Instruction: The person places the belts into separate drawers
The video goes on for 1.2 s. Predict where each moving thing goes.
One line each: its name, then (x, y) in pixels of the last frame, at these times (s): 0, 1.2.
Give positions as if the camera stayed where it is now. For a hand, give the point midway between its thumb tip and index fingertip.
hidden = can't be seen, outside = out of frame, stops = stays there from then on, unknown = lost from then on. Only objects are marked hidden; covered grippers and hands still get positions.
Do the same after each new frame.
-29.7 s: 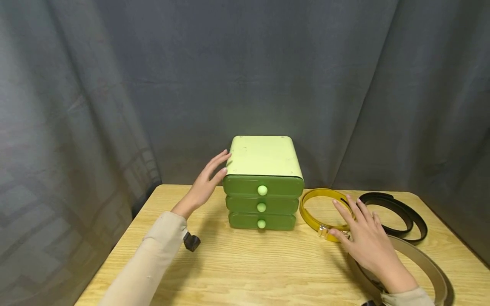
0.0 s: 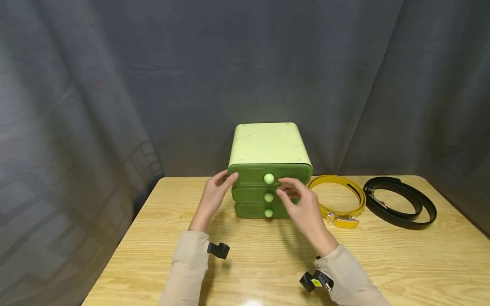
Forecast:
right hand: (280, 188) (271, 201)

